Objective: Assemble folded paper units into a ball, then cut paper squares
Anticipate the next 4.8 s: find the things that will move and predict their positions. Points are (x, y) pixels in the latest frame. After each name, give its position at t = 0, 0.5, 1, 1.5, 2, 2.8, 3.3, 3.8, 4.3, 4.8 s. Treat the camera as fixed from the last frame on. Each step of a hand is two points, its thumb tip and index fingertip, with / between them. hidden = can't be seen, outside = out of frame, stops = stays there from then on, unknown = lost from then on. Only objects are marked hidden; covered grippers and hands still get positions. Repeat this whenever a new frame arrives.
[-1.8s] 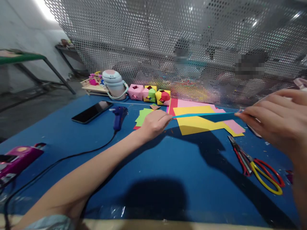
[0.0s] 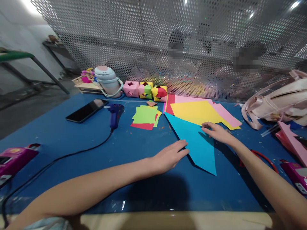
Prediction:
blue paper sheet: (194, 141) (178, 127) (175, 91) (172, 83) (155, 60) (168, 62) (163, 65) (152, 60) (154, 55) (162, 94)
left hand: (181, 155)/(188, 153) (174, 133)/(176, 135) (158, 107)/(153, 111) (151, 105)/(150, 105) (137, 92)/(131, 95) (133, 91)/(125, 98) (128, 88)/(120, 94) (124, 86)/(112, 90) (123, 86)/(113, 91) (150, 112)/(145, 108)
right hand: (202, 128)/(200, 126) (215, 128)/(212, 124) (202, 148)/(206, 134) (201, 144)/(206, 133) (176, 131)/(178, 122) (172, 167)/(178, 145) (202, 156)/(206, 141) (187, 143)/(190, 130) (207, 139)/(213, 130) (214, 126)/(205, 125)

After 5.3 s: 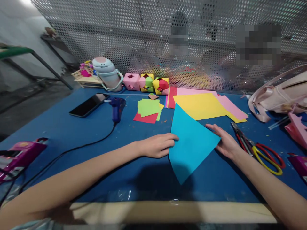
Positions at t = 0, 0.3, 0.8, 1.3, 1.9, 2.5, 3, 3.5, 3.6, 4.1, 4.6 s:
blue paper sheet: (190, 142) (185, 140) (185, 134) (191, 128) (189, 125) stops
left hand: (170, 148)/(172, 151) (165, 144)/(166, 147) (166, 135)/(163, 137) (169, 136)/(173, 131) (169, 123)/(158, 127) (171, 127)/(163, 126) (170, 125)/(166, 123) (169, 125)/(167, 123) stops
right hand: (213, 125)/(203, 126) (234, 129)/(228, 130) (204, 152)/(197, 136) (206, 138)/(203, 136) (206, 129)/(214, 136) (208, 129)/(212, 136) (207, 134)/(215, 139) stops

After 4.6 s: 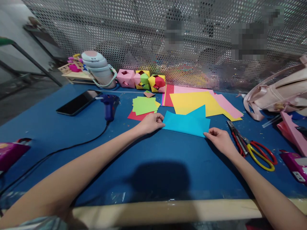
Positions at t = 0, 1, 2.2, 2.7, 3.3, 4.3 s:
left hand: (165, 126)/(163, 123) (164, 125)/(163, 123) (167, 129)/(181, 132) (168, 130)/(179, 133) (152, 128)/(160, 132) (165, 122)/(167, 110)
right hand: (204, 132)/(211, 138) (204, 134)/(205, 136) (202, 135)/(185, 133) (200, 134)/(184, 133) (221, 141)/(208, 139) (189, 129)/(186, 114)

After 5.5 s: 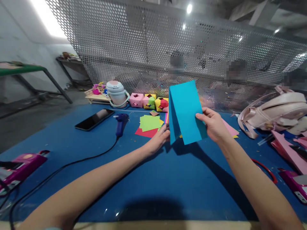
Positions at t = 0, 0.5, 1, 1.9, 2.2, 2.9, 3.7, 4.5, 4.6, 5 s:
blue paper sheet: (186, 112) (171, 148) (169, 148) (173, 150) (172, 148) (172, 139) (174, 139) stops
red and black utility knife: (231, 152) (231, 152) (231, 152) (231, 152) (231, 152) (231, 152) (225, 146) (204, 141) (204, 142) (206, 144)
left hand: (172, 130)/(177, 123) (186, 177)/(191, 177) (181, 187)/(182, 174) (153, 163)/(147, 165) (153, 163)/(149, 165) (162, 160)/(156, 160) (175, 147)/(174, 136) (174, 149)/(174, 136) (174, 150)/(174, 136) (176, 150)/(177, 145)
right hand: (195, 114)/(196, 112) (174, 146)/(168, 141) (187, 158)/(179, 153) (194, 139)/(192, 138) (188, 131)/(188, 125) (224, 134)/(223, 133) (230, 154)/(228, 149) (208, 149)/(203, 144) (208, 150)/(204, 146) (210, 153)/(205, 150)

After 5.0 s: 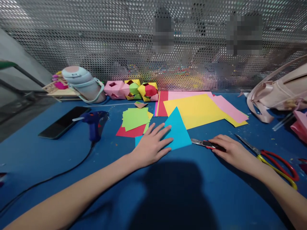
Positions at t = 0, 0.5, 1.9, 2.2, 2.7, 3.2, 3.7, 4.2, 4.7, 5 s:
red and black utility knife: (208, 145) (210, 146) (209, 150) (209, 152) (207, 153) (203, 156) (201, 157) (196, 159) stops
left hand: (170, 148)/(173, 141) (174, 160)/(179, 148) stops
right hand: (213, 148)/(207, 144) (214, 150)/(207, 145) (212, 154)/(205, 150) (212, 155)/(204, 151) (211, 156)/(204, 151) (209, 160)/(201, 155) (208, 162)/(199, 155) (204, 163)/(196, 157) stops

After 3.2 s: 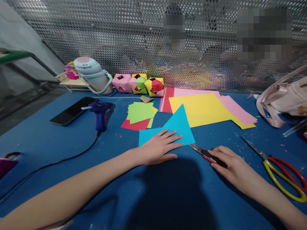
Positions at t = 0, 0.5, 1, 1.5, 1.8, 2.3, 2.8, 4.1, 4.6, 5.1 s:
red and black utility knife: (208, 155) (205, 156) (201, 156) (202, 157) (201, 157) (200, 158) (199, 158) (193, 158) (190, 157) (186, 158)
right hand: (212, 161)/(204, 154) (211, 162)/(202, 155) (207, 163)/(199, 156) (208, 164)/(200, 155) (206, 164)/(198, 156) (206, 165)/(197, 155) (204, 164)/(196, 155) (199, 164)/(190, 155) (195, 164)/(186, 155) (193, 165)/(184, 157)

